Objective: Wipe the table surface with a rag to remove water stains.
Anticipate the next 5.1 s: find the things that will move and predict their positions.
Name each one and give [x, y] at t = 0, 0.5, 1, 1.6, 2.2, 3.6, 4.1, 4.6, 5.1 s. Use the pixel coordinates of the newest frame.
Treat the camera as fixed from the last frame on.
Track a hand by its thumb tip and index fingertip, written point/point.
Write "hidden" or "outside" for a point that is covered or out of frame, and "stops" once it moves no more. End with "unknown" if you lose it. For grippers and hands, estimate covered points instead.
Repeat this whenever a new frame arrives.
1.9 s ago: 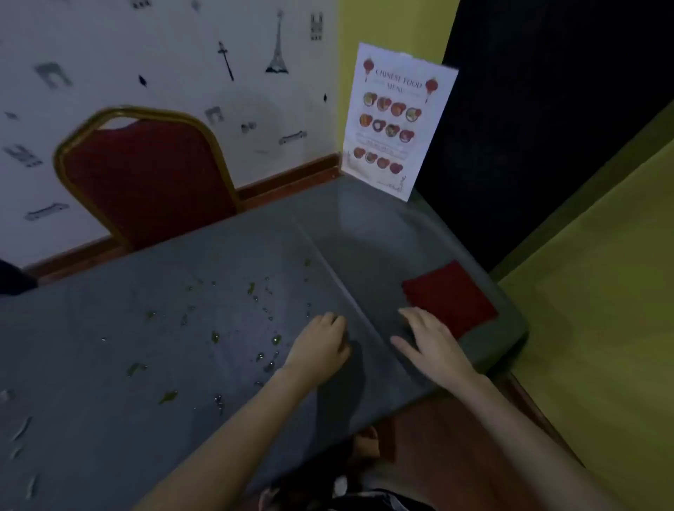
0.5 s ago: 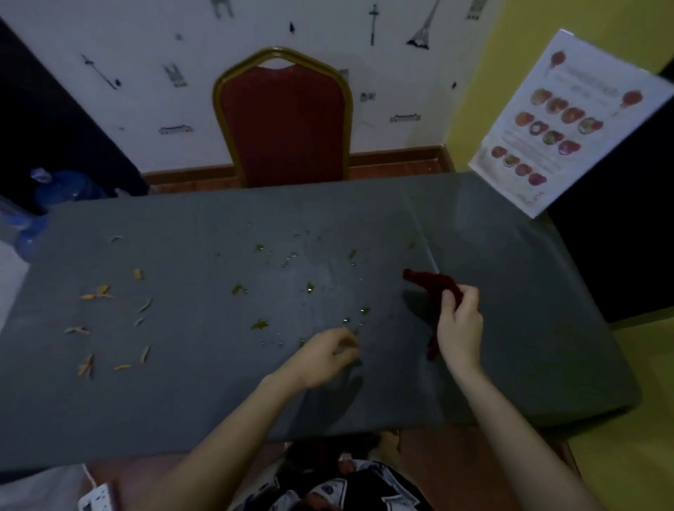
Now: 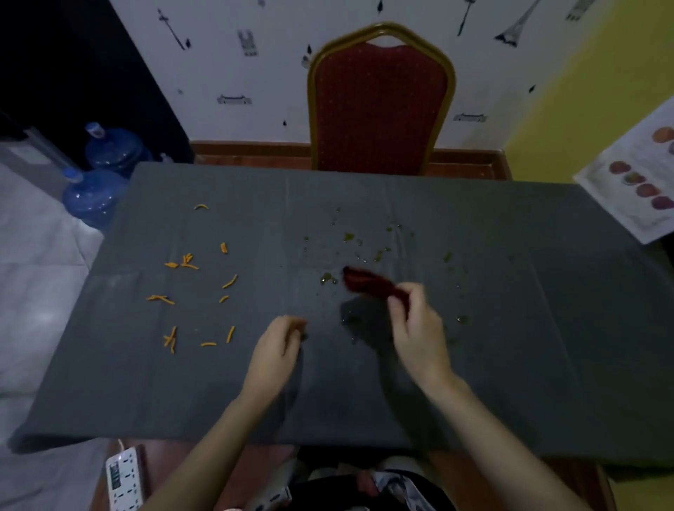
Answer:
dark red rag: [377, 287] [315, 332] [419, 337] [386, 329] [404, 325] [359, 265] [337, 202] [320, 255] [307, 242]
left hand: [293, 331]/[304, 326] [282, 341]/[277, 319] [334, 329]/[330, 307] [330, 331]/[327, 312] [332, 330]/[328, 312] [272, 255]/[275, 239] [269, 254]/[275, 240] [269, 259]/[275, 241] [273, 260]/[276, 245]
right hand: [393, 298]/[393, 289] [295, 358]/[303, 313] [417, 354]/[417, 323] [388, 355]/[382, 321] [396, 350]/[393, 319] [360, 296]/[357, 274] [352, 222]/[344, 204] [346, 268]/[328, 264] [328, 263]/[309, 253]

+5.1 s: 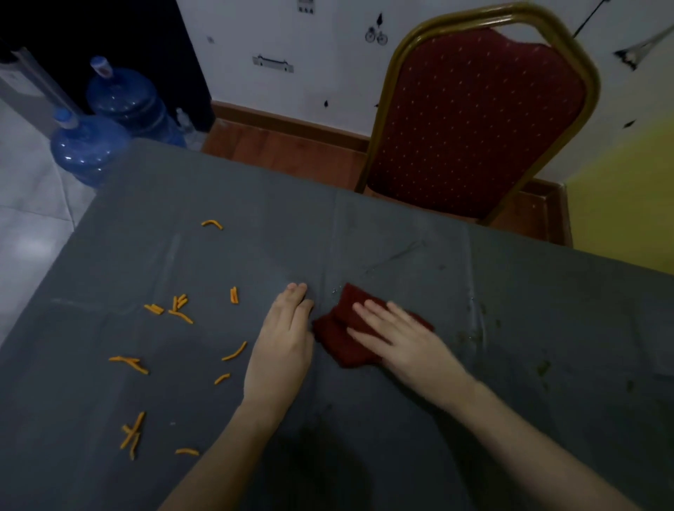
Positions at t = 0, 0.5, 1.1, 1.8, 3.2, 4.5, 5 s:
dark red rag: [363, 328] [372, 299] [497, 351] [637, 400] [634, 375] [507, 267] [366, 336]
left hand: [301, 327]/[308, 303] [297, 327]/[306, 303] [414, 426]/[409, 388] [444, 415]/[435, 370] [360, 341]/[346, 306] [329, 318]/[332, 288] [271, 400]/[290, 364]
right hand: [378, 347]/[353, 325] [364, 327]/[359, 300] [495, 380]/[497, 368] [638, 422]/[643, 416] [602, 373]/[607, 393] [497, 283]/[509, 285] [368, 362]/[382, 357]

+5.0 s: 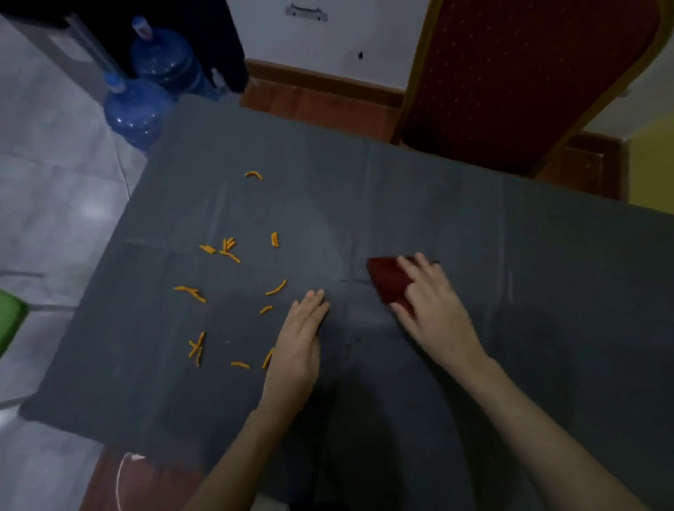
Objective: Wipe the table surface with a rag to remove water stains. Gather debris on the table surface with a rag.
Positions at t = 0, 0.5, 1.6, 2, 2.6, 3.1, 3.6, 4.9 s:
dark red rag: [394, 280] [377, 330] [431, 291] [608, 352] [598, 363] [491, 386] [515, 339] [302, 152]
left hand: [308, 330]/[324, 301] [314, 369]/[320, 333] [362, 355]/[351, 316] [415, 347]/[414, 311] [422, 355]/[412, 319] [425, 374]/[417, 337] [344, 408]/[342, 375] [137, 345]/[139, 318]
right hand: [395, 302]/[408, 300] [362, 359]/[378, 357] [419, 313]/[430, 311] [597, 370]/[603, 374] [603, 396]/[616, 376] [474, 417]/[480, 407] [504, 364]/[517, 369] [298, 158]/[311, 160]

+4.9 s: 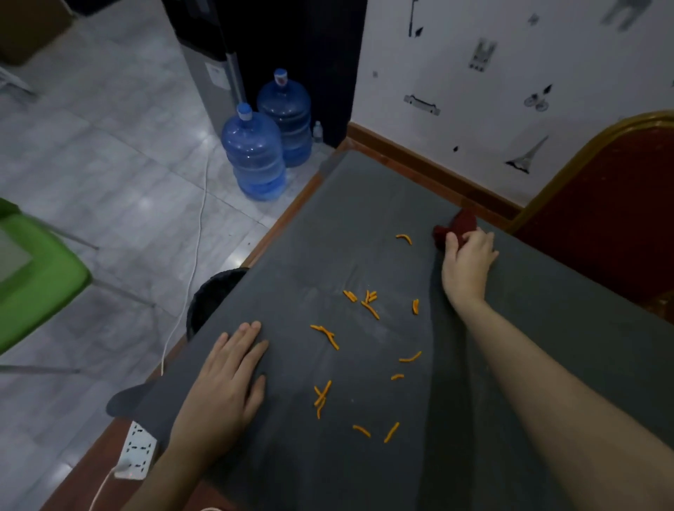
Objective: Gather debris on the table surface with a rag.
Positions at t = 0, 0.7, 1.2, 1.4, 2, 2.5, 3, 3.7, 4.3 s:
dark red rag: [456, 232] [358, 302] [428, 293] [372, 321] [482, 410] [456, 434] [364, 354] [367, 334] [442, 436]
bunch of orange debris sticks: [369, 337] [351, 358] [357, 362] [348, 366] [355, 379] [355, 379] [326, 352] [309, 336] [311, 341]
right hand: [453, 237]/[460, 241] [360, 308]/[367, 311] [428, 303]/[431, 307] [376, 335]/[381, 337] [482, 435]/[489, 439] [422, 440]/[457, 397] [332, 356]/[363, 324] [362, 333]/[352, 319] [424, 490]/[416, 437]

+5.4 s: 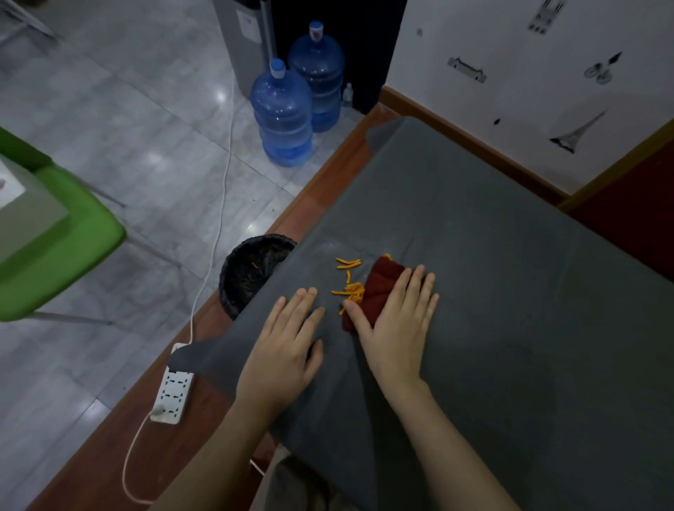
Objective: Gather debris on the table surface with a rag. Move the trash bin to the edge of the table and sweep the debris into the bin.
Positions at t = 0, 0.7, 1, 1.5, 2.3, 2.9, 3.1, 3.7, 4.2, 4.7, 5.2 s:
dark red rag: [381, 293] [462, 316] [432, 255] [392, 264] [461, 349] [405, 316] [388, 304] [343, 276] [373, 297] [378, 307] [378, 307]
bunch of orange debris sticks: [351, 287] [361, 281] [360, 278] [358, 284] [364, 289] [357, 281] [350, 279] [321, 260] stops
left hand: [318, 339]/[320, 307] [318, 338]/[319, 309] [319, 338]/[320, 310] [320, 339]/[317, 312] [320, 341]/[318, 311] [301, 333]/[307, 291] [296, 324]/[301, 276] [294, 320]/[296, 271] [298, 321]/[297, 269] [229, 293]/[235, 293] [180, 253]/[182, 259]
right hand: [349, 298]/[410, 272] [452, 320]/[473, 293] [425, 254]/[443, 231] [393, 273]/[383, 239] [435, 377]/[469, 318] [376, 325]/[424, 302] [358, 307]/[405, 294] [311, 282]/[362, 262] [344, 310]/[401, 284] [260, 302]/[261, 307] [204, 253]/[205, 256]

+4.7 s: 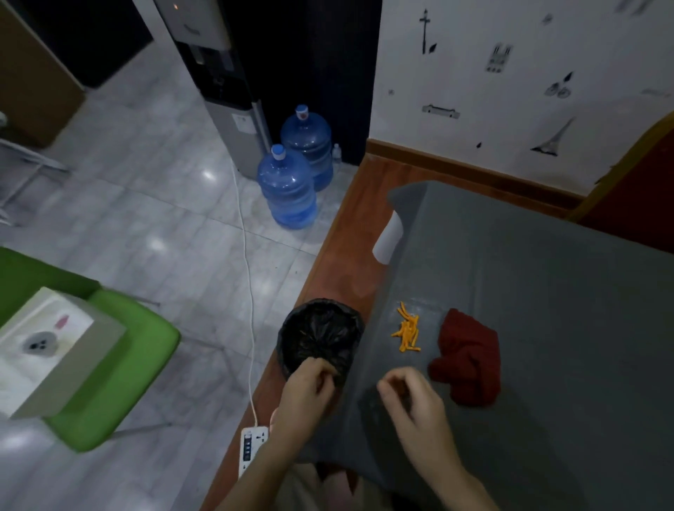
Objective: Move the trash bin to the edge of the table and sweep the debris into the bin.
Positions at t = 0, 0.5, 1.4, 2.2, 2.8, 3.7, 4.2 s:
dark red rag: [468, 357] [468, 357] [468, 357] [468, 357] [459, 350] [384, 303] [448, 335]
bunch of orange debris sticks: [408, 329] [408, 329] [408, 329] [408, 329] [408, 329] [333, 322] [335, 322]
round trash bin with black liner: [320, 338] [320, 338] [314, 339] [276, 302] [296, 314] stops
left hand: [330, 377]/[335, 376] [264, 347]/[267, 352] [283, 349]/[277, 344] [229, 319]/[217, 322] [240, 331]/[230, 334] [237, 332]/[227, 335] [240, 328]/[234, 330]
right hand: [380, 384]/[383, 388] [288, 343]/[288, 345] [332, 353]/[333, 365] [334, 328]/[334, 336] [439, 371]/[461, 332] [382, 323]/[387, 298] [412, 347]/[452, 321]

